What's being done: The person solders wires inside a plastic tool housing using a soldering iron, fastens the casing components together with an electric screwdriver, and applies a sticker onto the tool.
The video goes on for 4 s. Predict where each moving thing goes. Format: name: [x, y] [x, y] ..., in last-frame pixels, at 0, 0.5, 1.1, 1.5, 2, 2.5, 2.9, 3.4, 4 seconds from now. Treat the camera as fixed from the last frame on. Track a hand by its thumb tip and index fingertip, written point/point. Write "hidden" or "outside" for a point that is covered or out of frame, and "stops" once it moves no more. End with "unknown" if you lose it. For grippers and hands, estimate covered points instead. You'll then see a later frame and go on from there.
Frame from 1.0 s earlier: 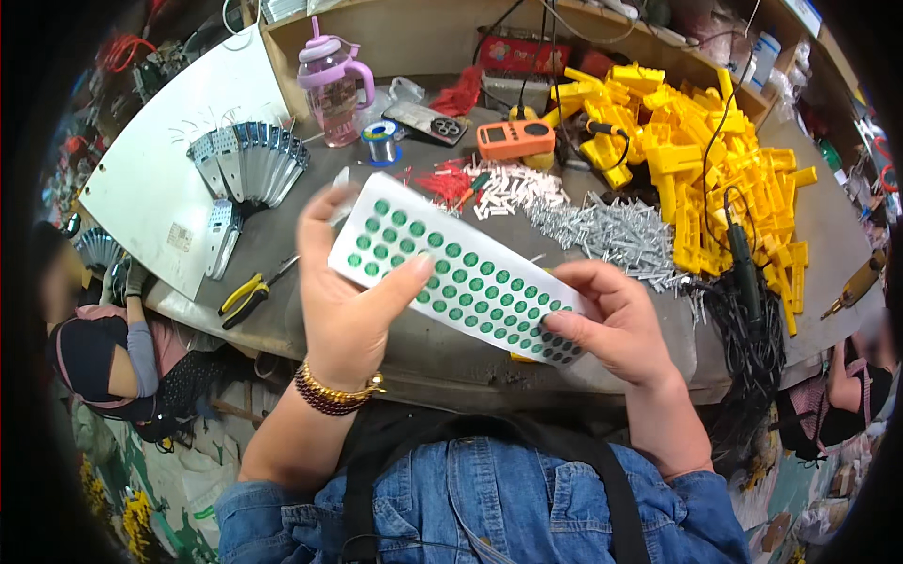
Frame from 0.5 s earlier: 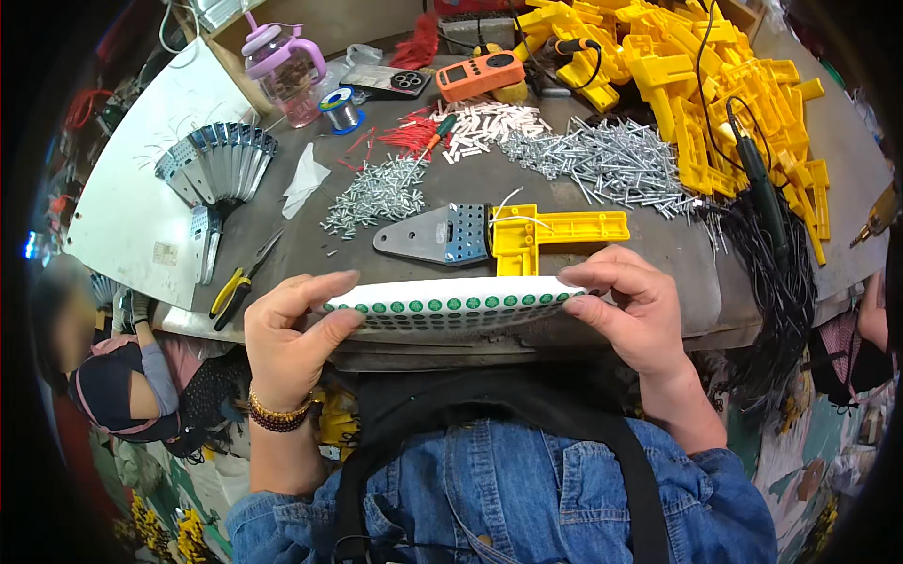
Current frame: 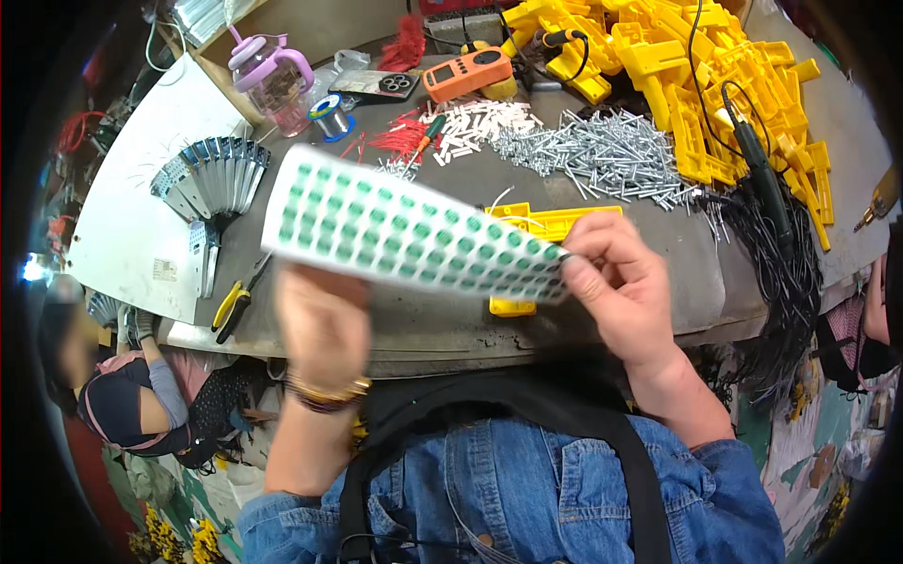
white sheet of round green stickers: [416, 237] [357, 278] [416, 258] [371, 282] [364, 282] [336, 282] [344, 279] [254, 257] [254, 257]
yellow tool housing with metal plate: [514, 221] [514, 221] [514, 221] [514, 221] [514, 221] [514, 221] [514, 221] [497, 231] [444, 298]
left hand: [339, 292]/[335, 215] [433, 288]/[430, 268] [251, 246]/[288, 217] [456, 313]/[454, 288] [420, 292]/[421, 277] [431, 310]/[430, 284] [389, 289]/[393, 266] [470, 276]/[468, 199] [440, 330]/[431, 277]
right hand: [560, 270]/[558, 261] [502, 317]/[508, 308] [523, 330]/[533, 328] [503, 317]/[500, 298] [521, 302]/[528, 293] [486, 312]/[486, 292] [501, 312]/[507, 303] [524, 312]/[519, 301] [520, 211]/[500, 186]

